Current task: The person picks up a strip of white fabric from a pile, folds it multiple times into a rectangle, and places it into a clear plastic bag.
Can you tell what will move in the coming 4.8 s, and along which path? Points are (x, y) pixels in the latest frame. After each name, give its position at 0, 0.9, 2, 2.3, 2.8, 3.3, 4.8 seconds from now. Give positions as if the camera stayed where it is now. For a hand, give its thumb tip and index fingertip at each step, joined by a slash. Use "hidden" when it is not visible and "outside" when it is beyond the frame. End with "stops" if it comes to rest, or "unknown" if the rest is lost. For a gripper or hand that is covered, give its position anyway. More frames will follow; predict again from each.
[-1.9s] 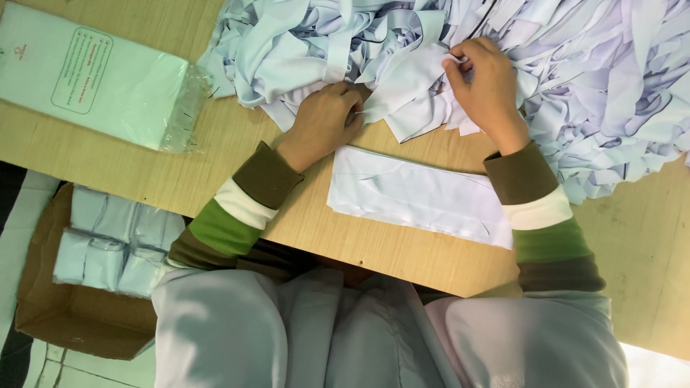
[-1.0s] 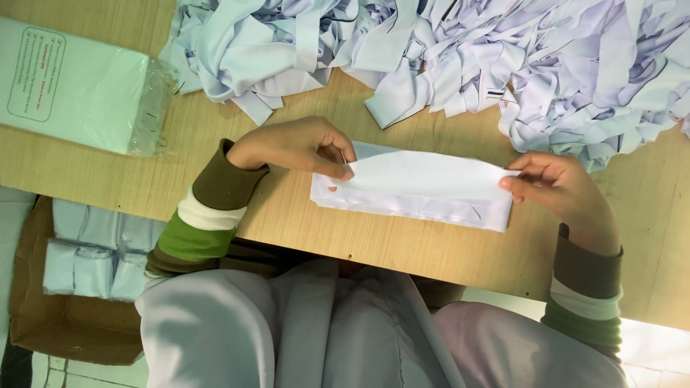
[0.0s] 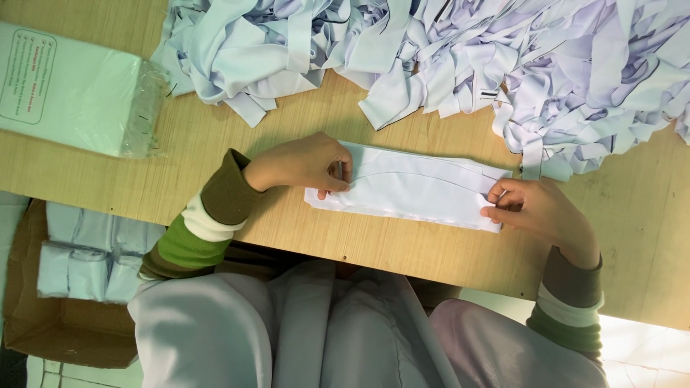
long white fabric strip: hidden hidden hidden hidden hidden (471, 92) (512, 119)
left hand: (346, 187)/(341, 189) (393, 212)/(410, 165) (446, 108)/(468, 74) (425, 108)/(427, 92) (391, 110)/(384, 68) (409, 82)/(406, 73) (399, 83)/(404, 83)
right hand: (483, 213)/(498, 209) (424, 206)/(418, 166) (477, 115)/(492, 77) (497, 129)/(492, 125) (605, 99)/(601, 93) (506, 114)/(509, 106) (635, 152)/(630, 148)

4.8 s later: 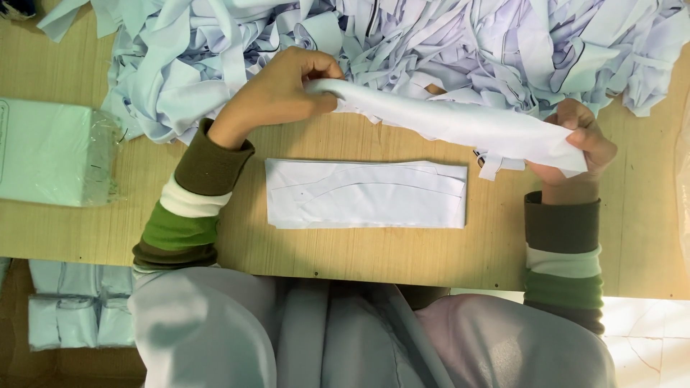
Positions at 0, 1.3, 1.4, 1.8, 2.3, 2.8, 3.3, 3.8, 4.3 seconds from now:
long white fabric strip: (447, 122) (409, 177) (410, 177) (413, 180) (384, 179) (375, 179) (407, 181) (411, 181) (388, 178)
left hand: (332, 103)/(336, 103) (290, 179)/(293, 182) (289, 178)/(292, 182) (294, 182)/(295, 184) (286, 181)/(290, 179) (300, 169)/(301, 167) (405, 188)/(387, 175) (403, 178)/(397, 175) (363, 171)/(354, 155)
right hand: (572, 136)/(566, 133) (520, 178)/(516, 175) (524, 177)/(520, 174) (533, 173)/(525, 172) (454, 171)/(452, 172) (461, 156)/(458, 143) (466, 175)/(454, 165) (463, 176)/(466, 174) (458, 177)/(464, 157)

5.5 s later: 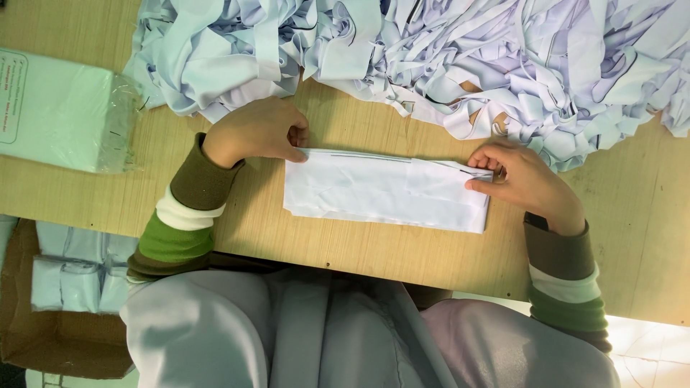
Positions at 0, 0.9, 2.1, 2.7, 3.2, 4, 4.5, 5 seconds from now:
long white fabric strip: (396, 174) (375, 174) stops
curved white fabric piece with dark edge: hidden hidden (373, 93) (365, 121) (358, 89) (348, 103) (375, 112) (365, 186)
left hand: (299, 156)/(288, 154) (304, 146)/(294, 128) (355, 131)/(352, 112) (343, 126)/(327, 137) (307, 68)/(307, 61) (317, 90)/(311, 79) (320, 120)/(307, 111) (300, 184)/(302, 177)
right hand: (471, 186)/(473, 172) (459, 156)/(457, 136) (420, 74)/(410, 77) (400, 118)/(398, 110) (465, 67)/(471, 72) (397, 122)/(404, 116) (465, 95)/(470, 93) (449, 198)/(452, 196)

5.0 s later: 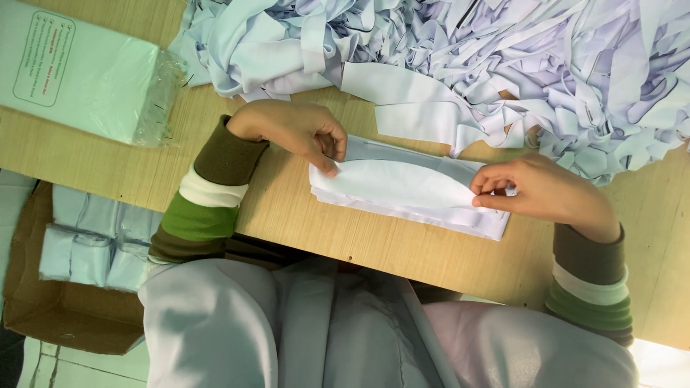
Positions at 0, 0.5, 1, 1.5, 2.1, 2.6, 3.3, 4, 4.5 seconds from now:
curved white fabric piece with dark edge: (397, 184) (391, 213) (385, 211) (385, 211) (385, 211) (385, 211) (382, 211) (381, 212) (407, 214)
left hand: (335, 175)/(336, 169) (331, 209)/(334, 204) (334, 177)/(337, 164) (336, 174)/(338, 163) (336, 171)/(334, 165) (336, 170)/(333, 165) (325, 206)/(328, 193) (335, 195)/(338, 190) (378, 216)/(404, 189)
right hand: (477, 204)/(479, 202) (469, 229)/(478, 233) (429, 179)/(447, 180) (423, 189)/(425, 178) (490, 194)/(498, 194) (513, 189)/(513, 189) (447, 223)/(456, 217) (440, 229)/(445, 225) (463, 220)/(471, 204)

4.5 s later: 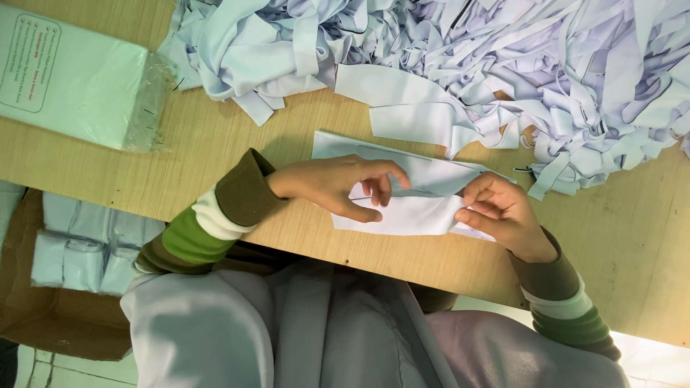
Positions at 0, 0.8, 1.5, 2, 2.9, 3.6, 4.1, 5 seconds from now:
curved white fabric piece with dark edge: (404, 214) (401, 184) (386, 187) (397, 191) (397, 191) (397, 191) (397, 191) hidden
tapered white fabric piece: (412, 123) (412, 123) (412, 123) (412, 123) (458, 141) (420, 127) (475, 176) (437, 198)
left hand: (375, 218)/(401, 189) (352, 181)/(361, 172) (328, 185)/(318, 176) (344, 178)/(334, 164) (432, 149)/(433, 143) (412, 109)/(394, 98) (452, 144)/(427, 148) (375, 174)/(384, 169)
right hand: (460, 219)/(468, 203) (467, 206)/(464, 200) (454, 207)/(455, 200) (467, 186)/(463, 173) (456, 152)/(451, 112) (524, 160)/(526, 163) (502, 203)/(494, 207) (494, 216)/(494, 210)

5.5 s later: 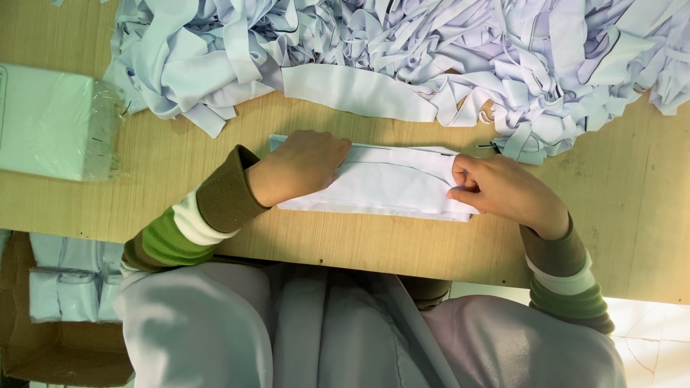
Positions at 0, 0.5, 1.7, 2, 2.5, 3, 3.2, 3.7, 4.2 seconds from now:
long white fabric strip: (392, 156) (392, 156) (377, 153) (375, 154) (372, 142) stops
tapered white fabric piece: (386, 186) (378, 188) (345, 181) stops
rectangular stack of white fabric: (372, 181) (372, 181) (374, 178) (372, 177) (367, 167) stops
left hand: (328, 170)/(332, 162) (332, 188)/(335, 177) (283, 154)/(291, 143) (287, 154)/(280, 150) (290, 147)/(267, 141) (293, 142)/(269, 137) (289, 137)/(278, 134) (285, 162)/(271, 146) (291, 144)/(271, 139)
right hand: (458, 195)/(464, 184) (434, 205)/(424, 190) (447, 164)/(452, 160) (447, 166)/(454, 163) (440, 158)/(445, 147) (450, 155)/(448, 139) (450, 156)/(448, 142) (421, 166)/(424, 126) (392, 189)/(386, 143)

